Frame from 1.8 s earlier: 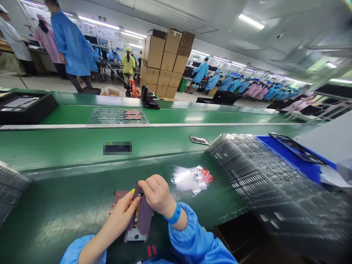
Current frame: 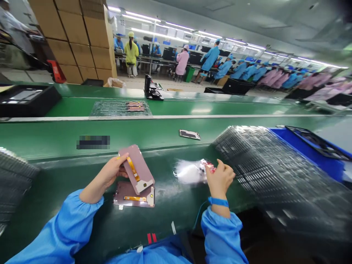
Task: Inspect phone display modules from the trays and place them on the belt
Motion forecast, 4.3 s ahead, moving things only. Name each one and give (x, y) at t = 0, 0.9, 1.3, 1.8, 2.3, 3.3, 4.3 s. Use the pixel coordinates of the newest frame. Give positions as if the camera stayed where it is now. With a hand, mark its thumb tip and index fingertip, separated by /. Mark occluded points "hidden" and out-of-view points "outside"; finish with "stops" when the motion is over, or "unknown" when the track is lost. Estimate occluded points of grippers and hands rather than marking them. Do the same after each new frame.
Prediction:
phone display module with pink back: (136, 169) (173, 170) (174, 170) (175, 170) (177, 171) (138, 184) (138, 188)
black and silver phone frame: (189, 135) (189, 135) (189, 135) (169, 130) (100, 162) (107, 196) (112, 198)
left hand: (133, 155)/(134, 163) (160, 136)/(158, 133) (165, 136)/(164, 130) (161, 130)/(159, 125) (104, 138)/(104, 133) (98, 201)/(112, 168) (109, 206)/(118, 170)
right hand: (206, 165)/(211, 163) (184, 162)/(165, 165) (186, 165)/(160, 174) (186, 163)/(167, 167) (185, 162)/(170, 159) (137, 204)/(134, 176) (137, 208)/(134, 181)

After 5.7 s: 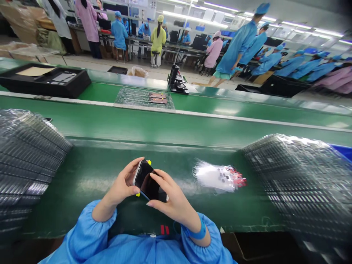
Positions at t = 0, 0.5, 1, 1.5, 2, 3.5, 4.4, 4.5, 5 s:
phone display module with pink back: (152, 183) (152, 184) (152, 184) (152, 184) (151, 182) (148, 187) (145, 174) (149, 169) (160, 156)
black and silver phone frame: (137, 176) (137, 177) (137, 177) (137, 176) (148, 182) (147, 188) (145, 176) (149, 171) (159, 157)
left hand: (138, 191)/(143, 159) (140, 193)/(143, 159) (143, 189)/(145, 159) (141, 186)/(144, 159) (140, 191)/(144, 160) (131, 204)/(139, 164) (131, 151)/(141, 158) (131, 152)/(146, 157) (152, 179)/(148, 189)
right hand: (147, 205)/(149, 174) (148, 206)/(149, 175) (148, 206)/(149, 176) (148, 204)/(150, 174) (148, 203)/(150, 175) (146, 212)/(149, 180) (156, 190)/(146, 186) (159, 187)/(150, 181) (169, 177)/(159, 170)

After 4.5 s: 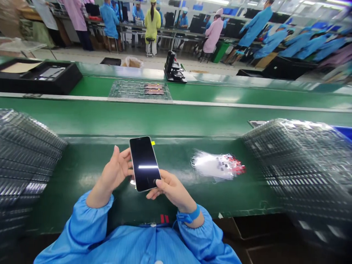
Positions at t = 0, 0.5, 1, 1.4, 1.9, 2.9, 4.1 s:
phone display module with pink back: (145, 164) (156, 149) (155, 147) (148, 156) (149, 189) hidden hidden
black and silver phone frame: (145, 165) (156, 150) (155, 148) (148, 158) (149, 190) hidden hidden
phone display module with pink back: hidden (154, 182) (154, 182) (154, 182) (154, 182) (146, 177) (153, 186)
clear plastic tray: (21, 123) (21, 123) (21, 123) (21, 123) (21, 123) (21, 123) (71, 91)
left hand: (125, 148)/(141, 152) (147, 173)/(144, 182) (146, 171)/(143, 182) (136, 160)/(143, 153) (143, 169)/(150, 167) unknown
right hand: (155, 180)/(146, 175) (164, 170)/(155, 164) (161, 170)/(155, 162) (159, 174)/(152, 172) (170, 160)/(160, 164) (151, 189)/(152, 169) (216, 163)/(186, 147)

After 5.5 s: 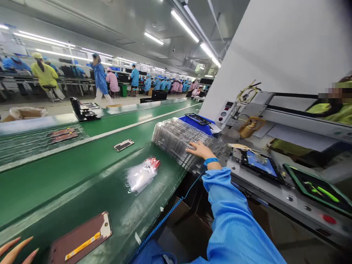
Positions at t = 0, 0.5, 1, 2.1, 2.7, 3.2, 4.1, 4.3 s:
clear plastic tray: (190, 137) hidden hidden (138, 149) stops
phone display module with pink back: hidden hidden hidden outside outside (71, 242) (97, 203) (105, 197)
right hand: (186, 148)/(191, 143) (130, 191)/(127, 180) (98, 221)/(98, 216) (70, 238)/(73, 241) (69, 258)/(67, 261) (94, 243)/(90, 251) (113, 181)/(100, 207) (111, 184)/(93, 202)

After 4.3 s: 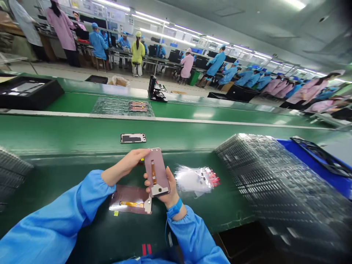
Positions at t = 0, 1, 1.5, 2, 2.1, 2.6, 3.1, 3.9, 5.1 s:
phone display module with pink back: (157, 172) (160, 177) (143, 195) (135, 199) (136, 199) (136, 200) (134, 202) (131, 206) (129, 203)
black and silver phone frame: (133, 138) (116, 190) (121, 205) (116, 197) (116, 197) (115, 198) (114, 199) (125, 207) (129, 205)
left hand: (149, 149)/(149, 154) (98, 185)/(109, 164) (110, 208)/(121, 173) (121, 214)/(126, 175) (121, 215)/(126, 175) (120, 215)/(125, 176) (122, 215)/(125, 177) (120, 227)/(125, 180) (114, 221)/(121, 177)
right hand: (166, 165)/(148, 169) (160, 185)/(157, 165) (138, 219)/(138, 187) (130, 231)/(131, 192) (130, 230)/(132, 193) (129, 230)/(130, 194) (128, 234)/(130, 196) (128, 235)/(128, 201) (136, 224)/(128, 198)

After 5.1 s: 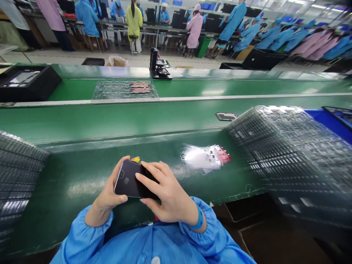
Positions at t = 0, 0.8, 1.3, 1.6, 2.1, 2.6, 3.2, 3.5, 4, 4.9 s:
phone display module with pink back: (137, 180) (135, 166) (144, 153) (143, 152) (145, 150) (145, 151) (145, 155) (145, 155) (137, 196) (138, 204)
black and silver phone frame: (136, 182) (135, 167) (145, 154) (143, 154) (146, 152) (145, 152) (145, 156) (145, 157) (137, 196) (138, 205)
right hand: (145, 197)/(136, 176) (151, 182)/(142, 175) (156, 173)/(147, 165) (155, 177)/(147, 164) (155, 174)/(149, 163) (156, 169)/(148, 165) (160, 168)/(148, 170) (157, 171)/(149, 171) (159, 167)/(149, 172) (156, 172)/(158, 179)

